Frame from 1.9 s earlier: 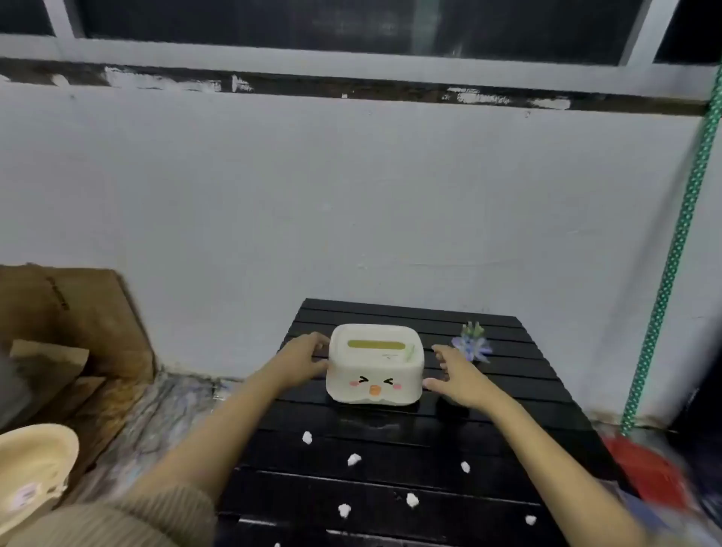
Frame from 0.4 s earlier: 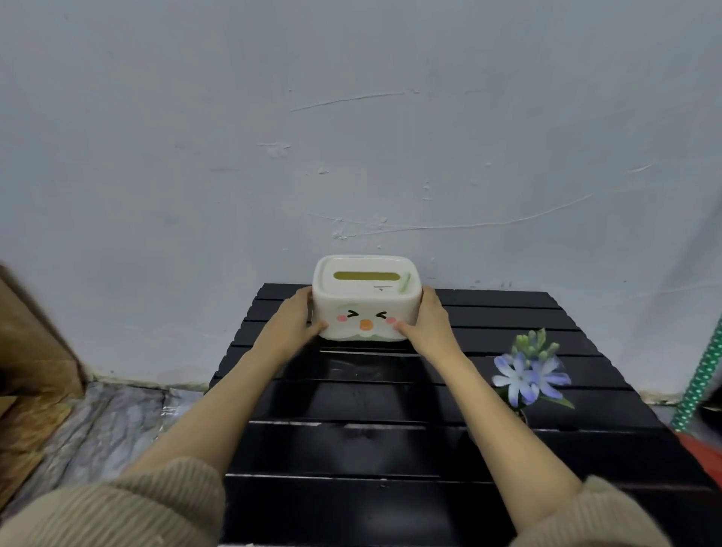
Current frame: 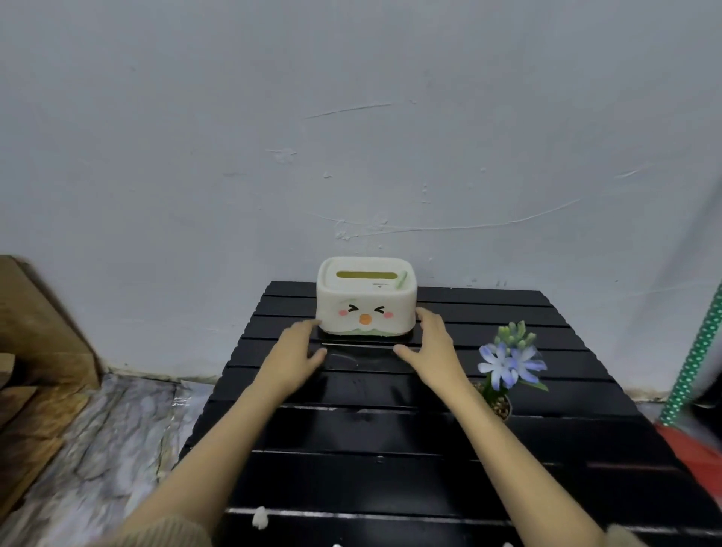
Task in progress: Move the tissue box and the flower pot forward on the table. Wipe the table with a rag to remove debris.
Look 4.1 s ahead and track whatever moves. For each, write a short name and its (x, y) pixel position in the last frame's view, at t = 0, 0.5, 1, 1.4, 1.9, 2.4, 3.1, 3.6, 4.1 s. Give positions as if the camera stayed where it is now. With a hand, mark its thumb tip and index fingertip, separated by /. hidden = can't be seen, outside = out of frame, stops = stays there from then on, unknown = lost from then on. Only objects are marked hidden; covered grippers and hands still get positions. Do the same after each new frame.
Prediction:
small gray pot with blue flower: (500, 386) (500, 386) (495, 388) (486, 330) (458, 303) stops
left hand: (325, 347)/(320, 318) (329, 404)/(334, 382) (329, 405)/(333, 383) (329, 403)/(335, 380) (330, 401)/(336, 378) (352, 434)/(362, 407) (350, 487)/(360, 456) (349, 490)/(359, 458) (221, 544)/(238, 500)
right hand: (396, 343)/(413, 305) (456, 458)/(459, 410) (465, 429)/(488, 384) (459, 365)/(482, 328) (438, 335)/(460, 303) (583, 464)/(586, 415) outside outside (592, 522)/(585, 497)

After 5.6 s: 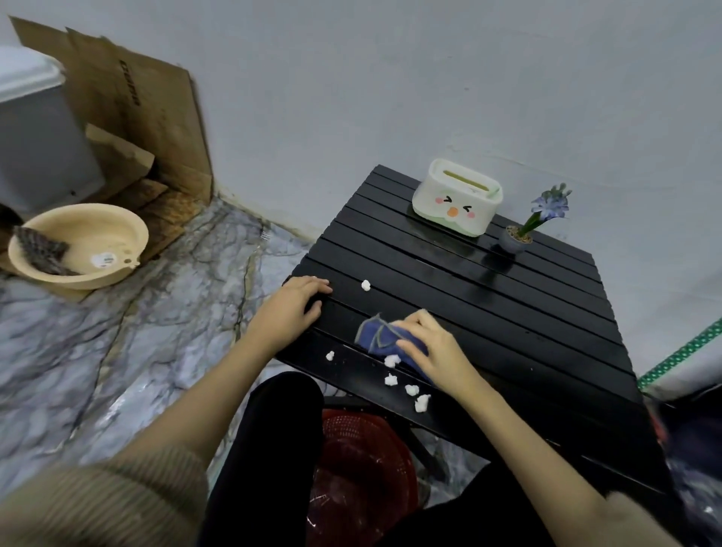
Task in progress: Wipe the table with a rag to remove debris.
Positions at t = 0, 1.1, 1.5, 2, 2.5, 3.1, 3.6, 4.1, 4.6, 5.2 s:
blue rag: (386, 339) (347, 310) (351, 404) (569, 403) (531, 378) (388, 421) (524, 384) (522, 363) (454, 349) (514, 351)
white paper scrap: (365, 285) (347, 327) hidden hidden hidden hidden hidden hidden hidden hidden
right hand: (396, 339)/(385, 325) (361, 309)/(353, 295) (360, 387)/(348, 377) (580, 382)/(575, 379) (527, 365)/(542, 349) (392, 399)/(375, 381) (554, 331)/(534, 332) (510, 378)/(527, 347) (457, 363)/(457, 341) (503, 345)/(506, 325)

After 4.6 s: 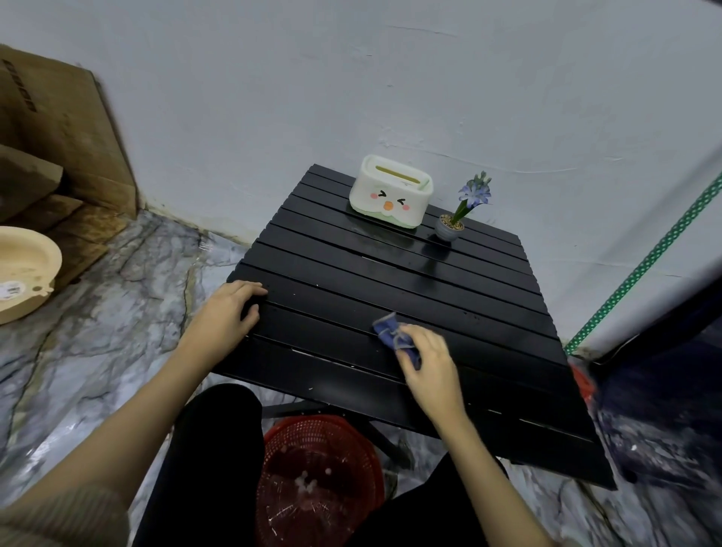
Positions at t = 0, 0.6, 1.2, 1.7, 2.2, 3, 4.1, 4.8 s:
blue rag: (396, 337) (449, 331) (461, 297) (289, 298) (423, 354) (344, 366) (423, 335) (298, 228)
right hand: (401, 350)/(399, 329) (441, 327)/(441, 308) (463, 305)/(467, 295) (302, 303)/(288, 288) (409, 348)/(401, 335) (349, 366)/(340, 341) (427, 336)/(421, 321) (303, 227)/(294, 226)

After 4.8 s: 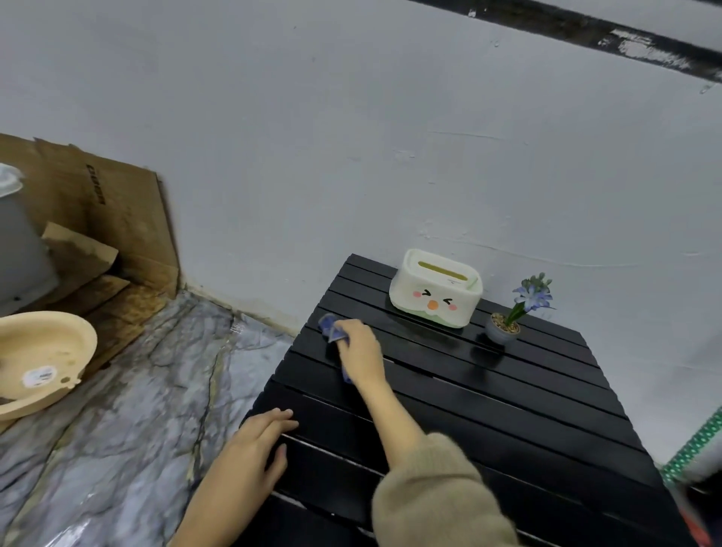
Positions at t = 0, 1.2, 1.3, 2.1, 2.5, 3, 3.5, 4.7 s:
blue rag: (335, 335) (360, 497) (382, 436) outside (473, 438) (479, 536) outside outside
left hand: (286, 443)/(302, 427) (255, 410)/(275, 388) (252, 414)/(273, 390) (304, 458)/(320, 430) (302, 458)/(314, 433) (301, 461)/(313, 435) (302, 460)/(315, 437) (313, 435)/(327, 410)
right hand: (341, 334)/(331, 332) (364, 490)/(349, 458) (389, 437)/(382, 415) outside (477, 441)/(477, 427) (484, 537)/(473, 503) outside/(660, 538) outside/(667, 518)

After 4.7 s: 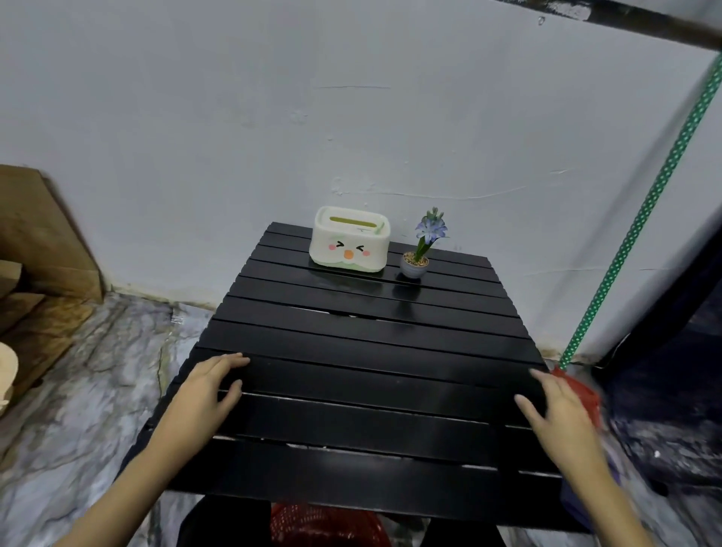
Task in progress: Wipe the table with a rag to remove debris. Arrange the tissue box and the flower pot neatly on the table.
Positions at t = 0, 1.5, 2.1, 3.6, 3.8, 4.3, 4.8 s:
white tissue box with cartoon face: (350, 239) (366, 267) (367, 312) (366, 318) stops
small gray pot with blue flower: (420, 253) (420, 253) (420, 253) (420, 252) (436, 260) (470, 331) (472, 332)
left hand: (238, 383)/(249, 360) (332, 288)/(324, 253) (331, 342)/(315, 302) (280, 363)/(286, 349) (279, 361)/(286, 348) (280, 362)/(284, 350) (298, 351)/(302, 328)
right hand: (520, 404)/(531, 378) (394, 294)/(409, 253) (400, 342)/(410, 294) (404, 273)/(422, 257) (418, 281)/(435, 265) (445, 357)/(465, 332) (440, 376)/(457, 334)

